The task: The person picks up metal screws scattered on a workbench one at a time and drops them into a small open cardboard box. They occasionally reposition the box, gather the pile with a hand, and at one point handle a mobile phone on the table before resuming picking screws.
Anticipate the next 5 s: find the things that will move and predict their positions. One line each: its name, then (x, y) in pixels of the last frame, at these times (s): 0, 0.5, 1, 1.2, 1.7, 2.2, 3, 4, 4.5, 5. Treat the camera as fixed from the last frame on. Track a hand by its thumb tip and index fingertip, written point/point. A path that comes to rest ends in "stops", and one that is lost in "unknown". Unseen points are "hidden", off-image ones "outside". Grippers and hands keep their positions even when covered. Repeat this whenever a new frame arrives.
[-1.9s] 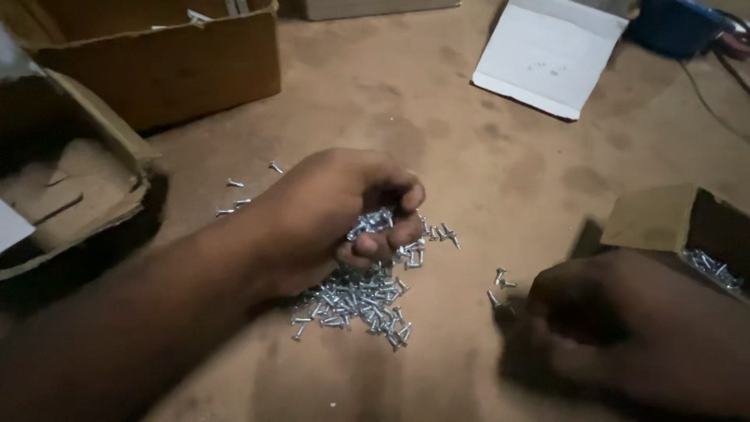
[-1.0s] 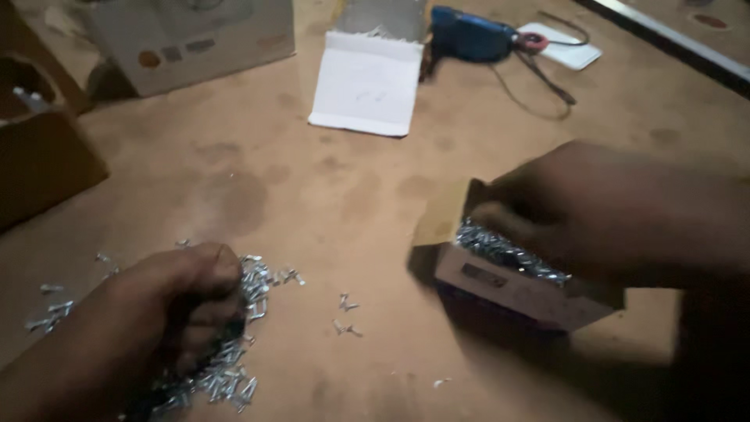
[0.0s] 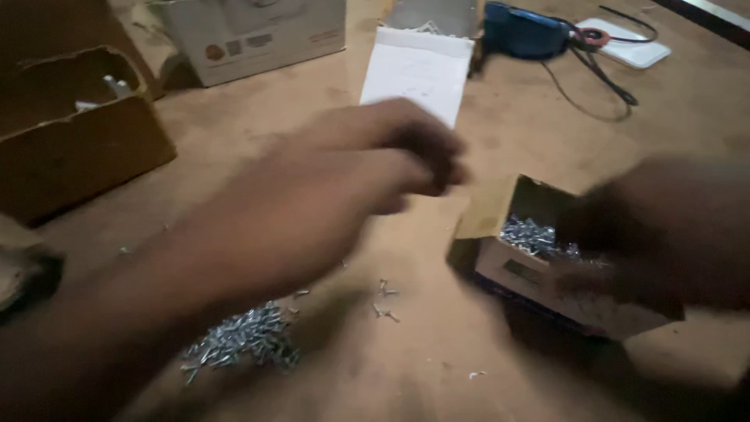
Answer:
small open cardboard box of screws: (557, 264) (480, 233) (392, 261) (392, 261) (392, 261) (413, 216) (405, 215) stops
pile of small silver screws: (240, 334) (240, 334) (238, 307) (265, 310) (288, 348) (280, 353) (263, 348) stops
long silver screw: hidden hidden hidden hidden hidden hidden hidden (261, 247) (205, 235) (153, 224)
left hand: (399, 175)/(436, 160) (152, 223)/(149, 197) (225, 240)/(200, 202) (256, 259)/(252, 217) (314, 293)/(310, 245) (308, 224)/(320, 263) (271, 267)/(285, 230) (264, 221)/(286, 224) (184, 189)/(187, 189) (126, 152)/(122, 140)
right hand: (568, 262)/(588, 260) (485, 234)/(486, 241) (361, 329)/(376, 240) (334, 320)/(350, 239) (391, 261)/(396, 199) (453, 259)/(450, 209) (401, 358)/(352, 313) (389, 312)/(364, 280) (392, 313)/(369, 277) (399, 299)/(371, 265)

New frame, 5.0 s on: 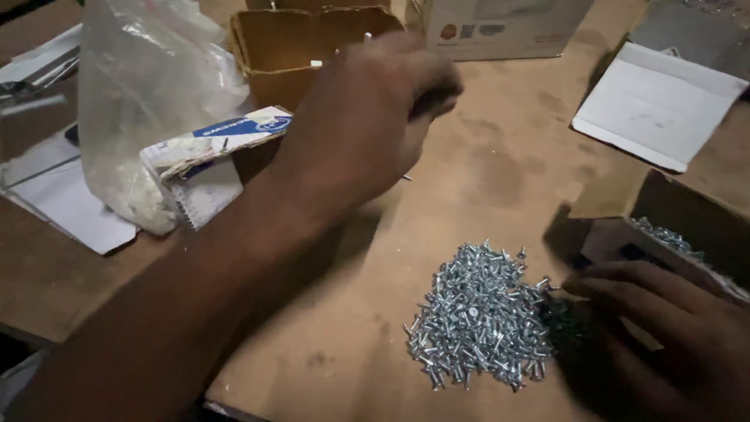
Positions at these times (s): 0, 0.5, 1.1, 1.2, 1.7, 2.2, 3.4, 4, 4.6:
pile of small silver screws: (483, 316) (483, 316) (483, 316) (483, 316) (483, 316) (451, 329) (485, 314) (500, 332) (490, 331)
left hand: (440, 103)/(439, 92) (477, 285)/(485, 274) (474, 260)/(499, 241) (467, 261)/(499, 240) (467, 242)/(507, 227) (460, 275)/(492, 256) (463, 203)/(473, 188) (473, 318)/(454, 295) (489, 331)/(485, 301)
right hand: (593, 327)/(568, 280) (588, 364)/(558, 323) (632, 355)/(586, 297) (618, 367)/(554, 303) (586, 367)/(554, 322) (515, 406)/(469, 325) (635, 324)/(593, 270) (670, 396)/(597, 309) outside/(546, 364)

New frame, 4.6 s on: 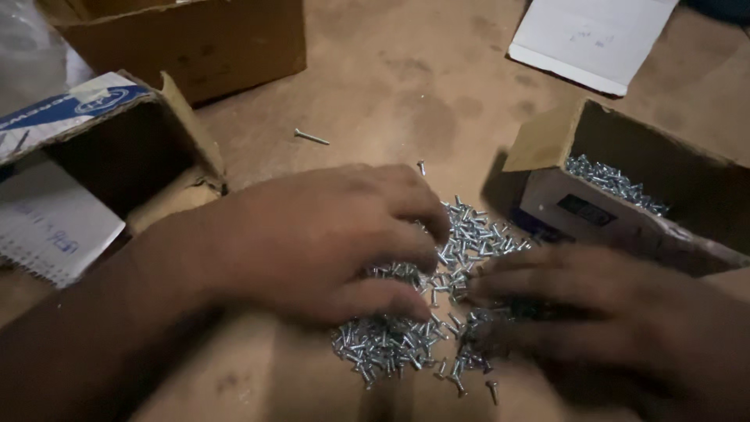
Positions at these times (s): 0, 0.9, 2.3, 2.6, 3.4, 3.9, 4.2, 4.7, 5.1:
small open cardboard box of screws: (627, 193) (627, 193) (627, 193) (627, 193) (627, 193) (638, 178) (638, 192) stops
pile of small silver screws: (428, 305) (428, 286) (428, 286) (428, 286) (428, 286) (428, 286) (428, 286) (428, 286) (422, 315)
left hand: (418, 316)/(416, 276) (371, 249)/(366, 229) (398, 189)/(415, 166) (406, 247)/(442, 197) (379, 163)/(395, 135) (416, 223)/(410, 213) (416, 224)/(401, 212) (426, 228)/(414, 208) (442, 267)/(464, 206)
right hand: (563, 381)/(486, 333) (611, 255)/(577, 181) (606, 264)/(567, 202) (602, 250)/(556, 188) (550, 272)/(501, 209) (635, 261)/(562, 215) (640, 341)/(588, 308) (607, 375)/(549, 308) (533, 347)/(485, 235)

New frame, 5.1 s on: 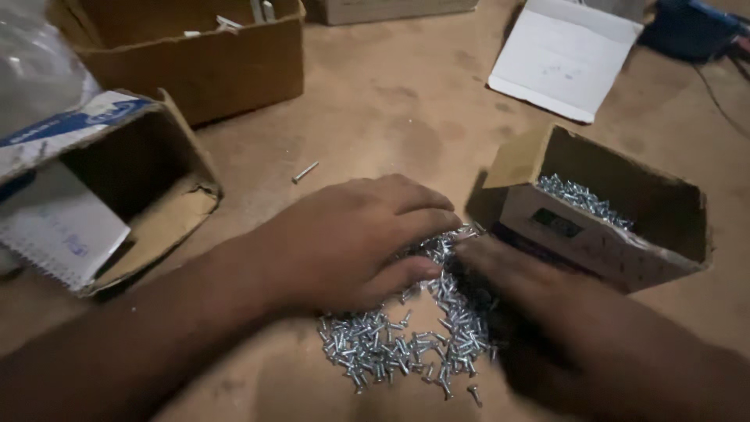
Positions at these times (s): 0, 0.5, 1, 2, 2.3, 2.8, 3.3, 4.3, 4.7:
handful of small screws: hidden hidden hidden (389, 189) (392, 193) (398, 200) (404, 207) (407, 196) hidden
left hand: (428, 277)/(447, 220) (429, 246)/(435, 223) (410, 245)/(425, 234) (415, 165)/(434, 180) (459, 256)/(454, 242) (431, 263)/(435, 267) (408, 175)/(417, 197) (424, 171)/(424, 193) (442, 234)/(430, 233)
right hand: (515, 353)/(467, 248) (511, 321)/(491, 255) (541, 298)/(509, 244) (596, 239)/(581, 227) (504, 309)/(498, 294) (587, 246)/(572, 264) (525, 314)/(524, 308) (564, 251)/(565, 258) (499, 315)/(478, 294)

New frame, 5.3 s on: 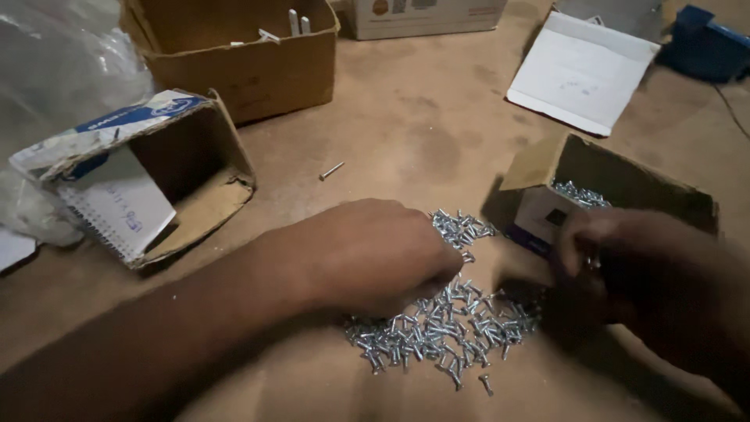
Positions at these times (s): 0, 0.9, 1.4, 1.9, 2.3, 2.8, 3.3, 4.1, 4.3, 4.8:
handful of small screws: hidden (397, 202) (397, 201) (397, 200) (403, 203) (410, 208) (419, 212) (435, 205) (439, 203) hidden
handful of small screws: (592, 261) (601, 261) (607, 261) (632, 243) (655, 227) hidden hidden hidden (509, 289) hidden
left hand: (414, 287)/(421, 286) (446, 191)/(444, 212) (437, 274)/(436, 265) (437, 193)/(445, 210) (444, 301)/(448, 293) (426, 285)/(421, 279) (435, 185)/(428, 193) (438, 274)/(433, 268) (442, 180)/(446, 202) (461, 301)/(466, 286)
right hand: (569, 233)/(566, 271) (529, 290)/(516, 296) (593, 255)/(579, 266) (476, 312)/(476, 300) (644, 200)/(614, 224) (470, 304)/(455, 279) (488, 304)/(484, 292) (480, 311)/(467, 297) (521, 275)/(511, 273) (502, 340)/(498, 331)

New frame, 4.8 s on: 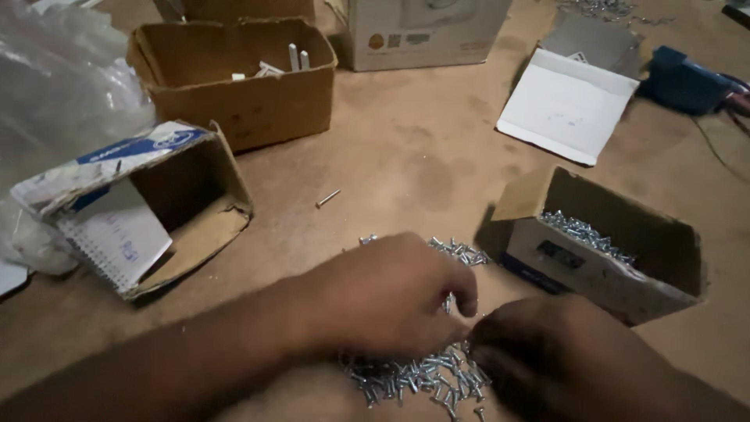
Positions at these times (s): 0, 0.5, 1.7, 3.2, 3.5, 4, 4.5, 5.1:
left hand: (454, 333)/(459, 316) (446, 355)/(436, 335) (549, 199)/(575, 200) (439, 285)/(446, 270) (441, 292)/(461, 269) (435, 260)/(441, 251) (433, 246)/(435, 236) (439, 267)/(440, 255)
right hand: (496, 370)/(493, 361) (523, 323)/(516, 330) outside (492, 371)/(445, 317) (519, 341)/(483, 307) (478, 328)/(468, 301) (494, 309)/(479, 287) (524, 252)/(517, 261)

